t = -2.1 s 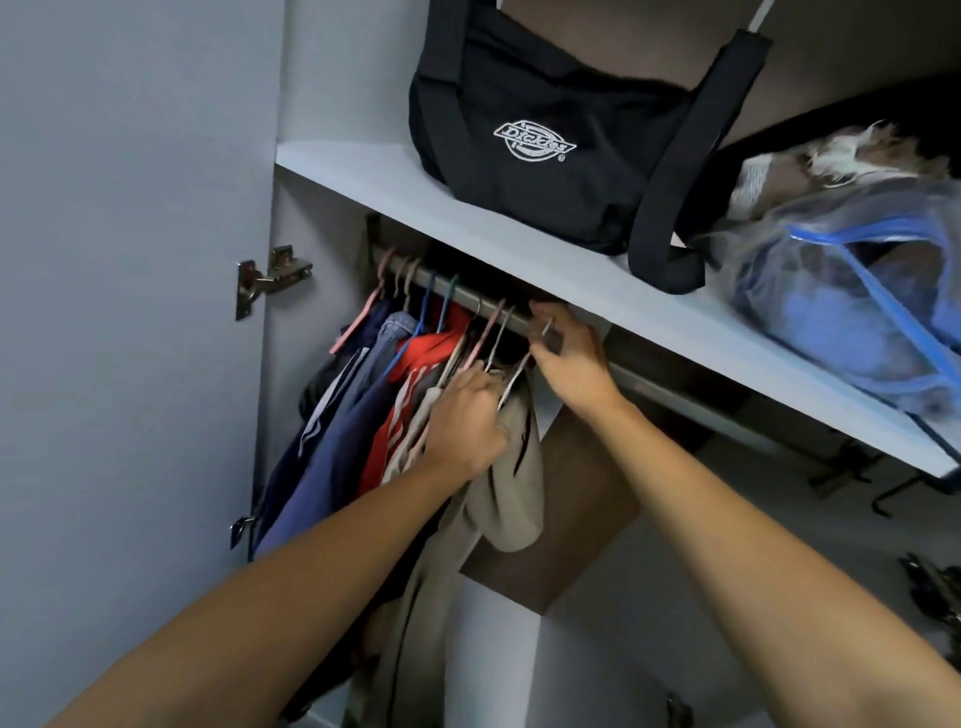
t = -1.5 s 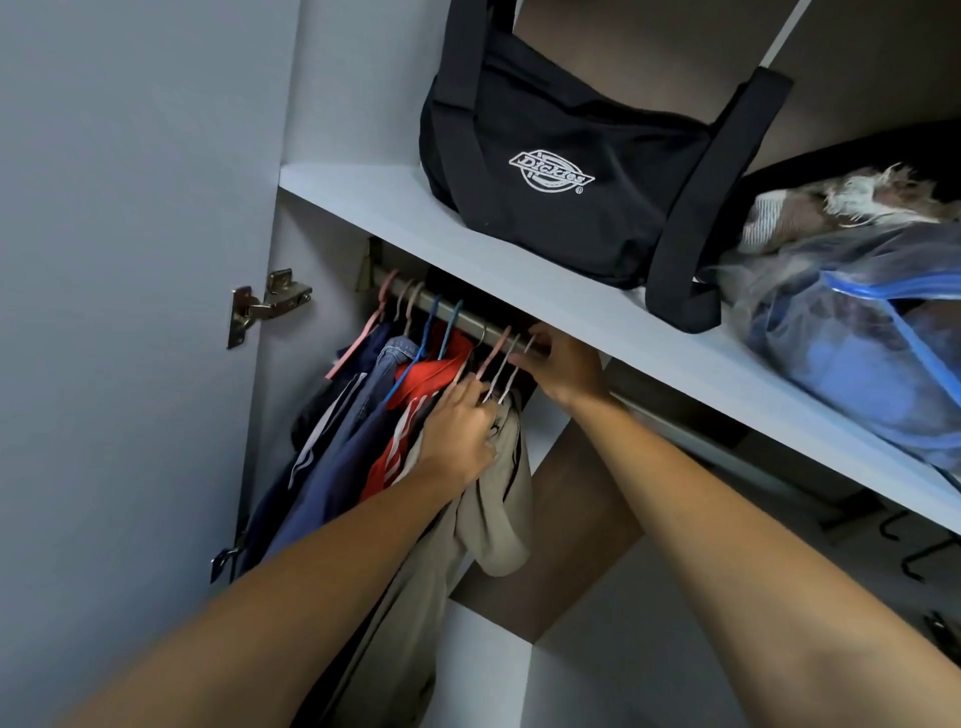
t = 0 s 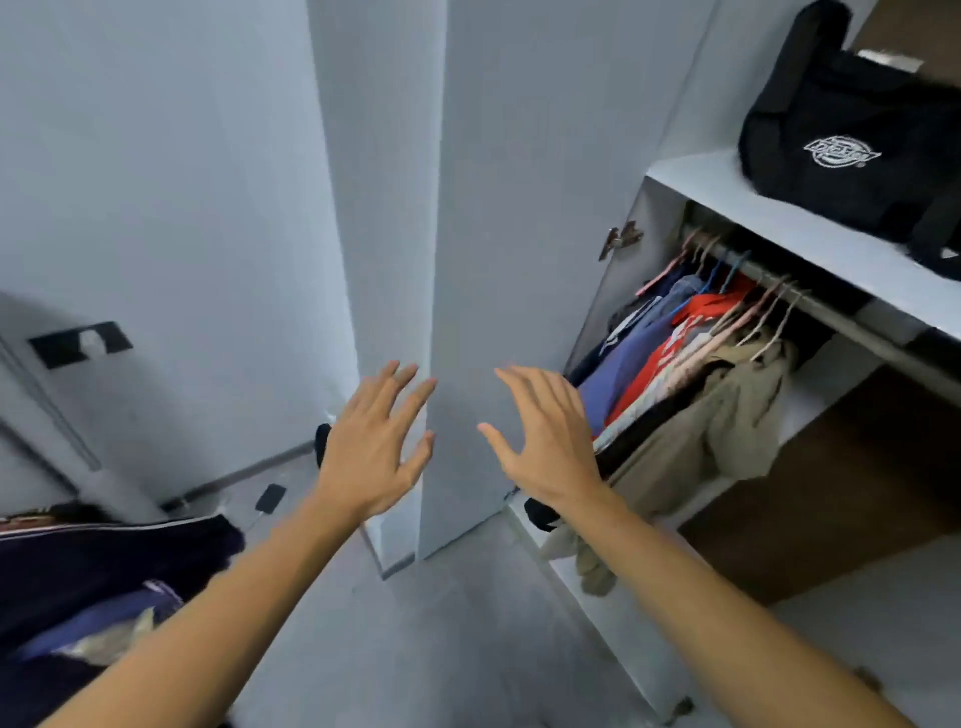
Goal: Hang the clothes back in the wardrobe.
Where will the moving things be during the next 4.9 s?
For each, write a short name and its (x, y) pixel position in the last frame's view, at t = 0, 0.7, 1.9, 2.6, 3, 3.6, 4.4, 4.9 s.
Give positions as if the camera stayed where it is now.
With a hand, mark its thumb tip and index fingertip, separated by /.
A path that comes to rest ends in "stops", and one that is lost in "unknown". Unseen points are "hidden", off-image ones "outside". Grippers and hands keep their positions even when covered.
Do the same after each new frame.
red polo shirt on a pink hanger: hidden hidden hidden hidden hidden hidden outside (239, 670)
left hand: (433, 427)/(430, 378) outside unknown
right hand: (484, 420)/(502, 371) outside unknown

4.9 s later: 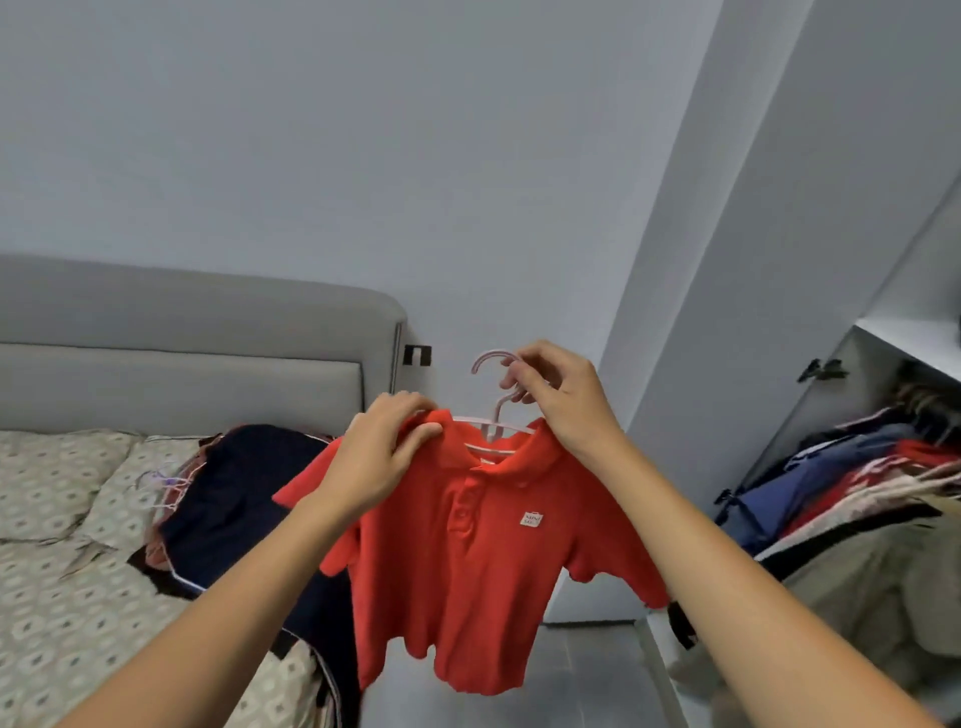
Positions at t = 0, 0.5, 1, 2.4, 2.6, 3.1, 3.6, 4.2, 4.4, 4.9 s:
red polo shirt on a pink hanger: (463, 548) (620, 540) (823, 687) (929, 611) (920, 609) (907, 593) (912, 586) (920, 594) (920, 590) (908, 583)
left hand: (439, 422)/(436, 418) (616, 457)/(615, 426) (896, 592)/(831, 512) outside outside outside outside outside outside (958, 522)/outside
right hand: (514, 368)/(507, 372) (699, 429)/(689, 434) (913, 515)/(897, 520) outside outside outside outside outside outside outside

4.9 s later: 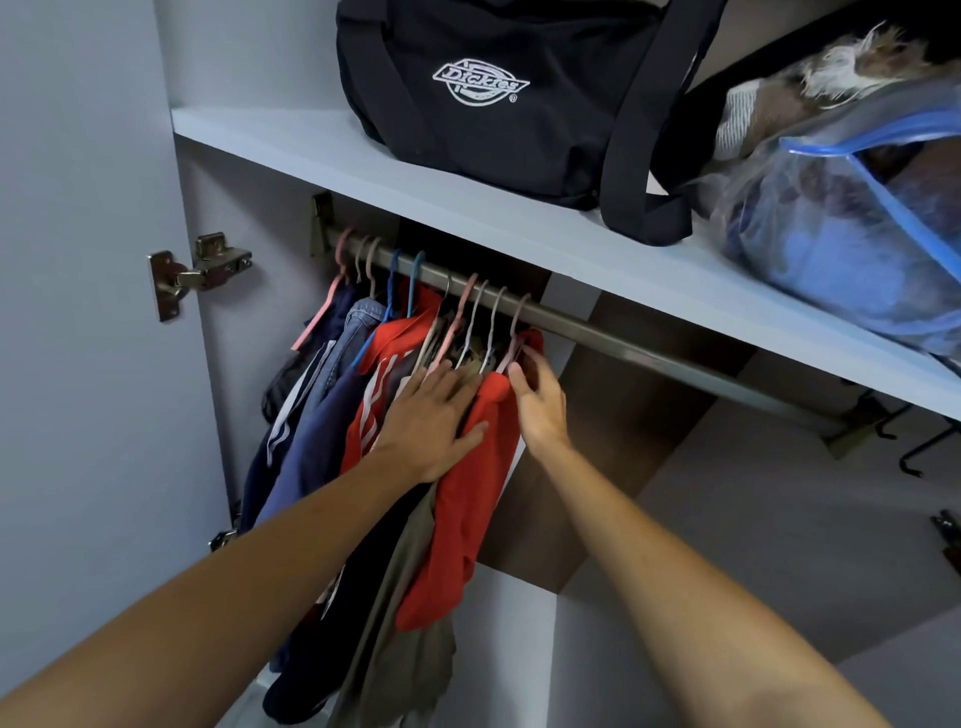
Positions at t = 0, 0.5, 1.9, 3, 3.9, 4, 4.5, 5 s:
red polo shirt on a pink hanger: (466, 495) (456, 486) (415, 451) hidden hidden hidden hidden hidden
left hand: (485, 420)/(476, 368) (438, 452)/(455, 393) (398, 409)/(405, 355) unknown
right hand: (513, 364)/(521, 346) (474, 336)/(487, 326) (457, 409)/(480, 367) unknown

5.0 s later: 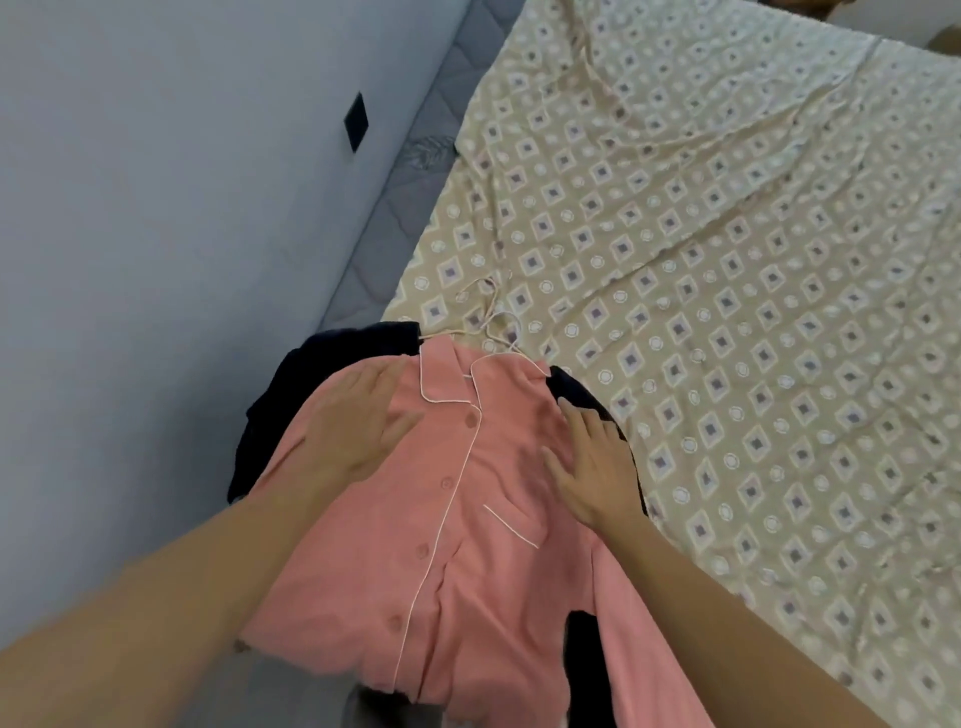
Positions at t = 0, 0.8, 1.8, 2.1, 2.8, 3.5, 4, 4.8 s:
pink pajama shirt on a white hanger: (451, 518) (461, 542) hidden hidden hidden hidden hidden hidden
left hand: (418, 408)/(398, 361) (453, 391)/(413, 381) unknown
right hand: (543, 448)/(562, 404) (610, 416)/(628, 421) unknown

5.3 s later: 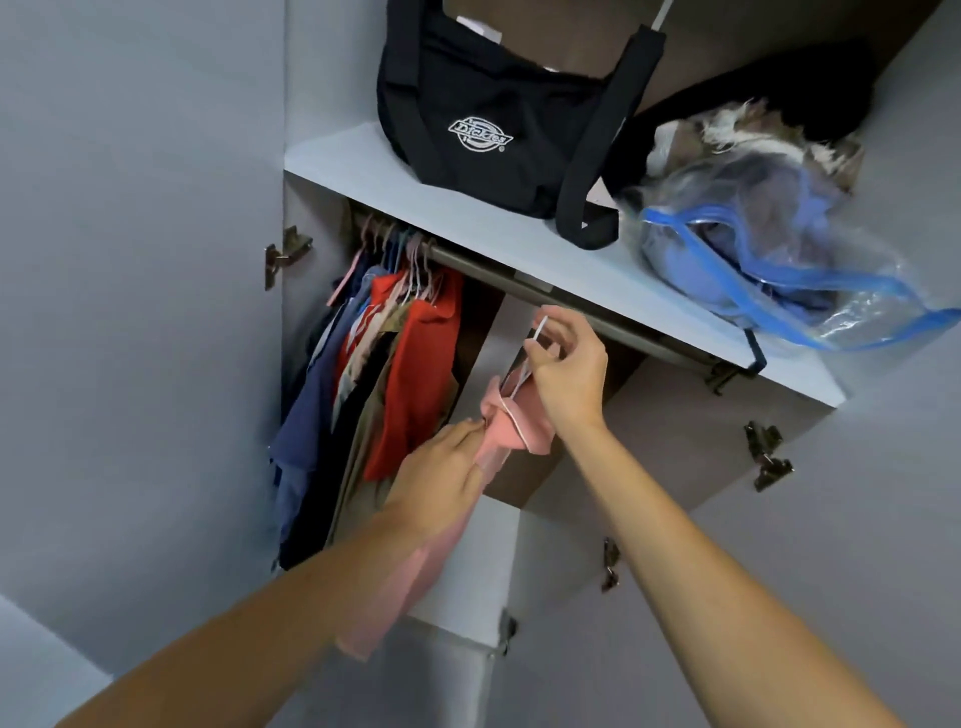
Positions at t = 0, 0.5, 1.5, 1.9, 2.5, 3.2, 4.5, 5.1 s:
pink pajama shirt on a white hanger: (466, 503) (464, 440) (431, 401) (423, 420) (399, 473) stops
left hand: (470, 465)/(482, 425) (448, 396)/(447, 372) (425, 347)/(426, 304) (439, 350)/(431, 318) (460, 389)/(470, 351) outside unknown
right hand: (530, 349)/(539, 318) (484, 303)/(491, 287) (448, 273)/(451, 247) (445, 279)/(455, 252) (519, 396)/(547, 368) outside unknown

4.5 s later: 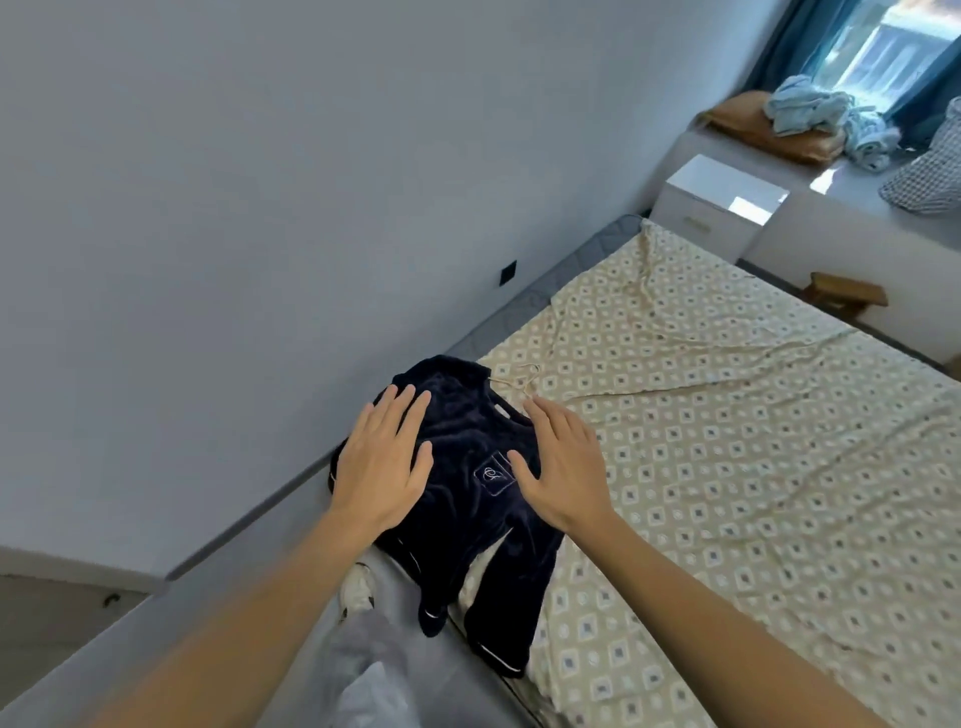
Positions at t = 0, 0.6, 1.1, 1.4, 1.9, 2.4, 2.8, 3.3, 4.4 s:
navy velvet top on a hanger: (458, 488) (458, 488) (454, 484) (460, 465) (477, 400) (685, 505) outside hidden hidden
left hand: (426, 437)/(420, 392) (468, 380)/(474, 361) (477, 387)/(471, 376) (474, 371)/(466, 365) (517, 284)/(502, 277) (862, 390)/(841, 354) unknown
right hand: (513, 449)/(529, 401) (534, 415)/(554, 404) (533, 428)/(547, 429) (545, 414)/(557, 418) (603, 384)/(617, 393) outside unknown

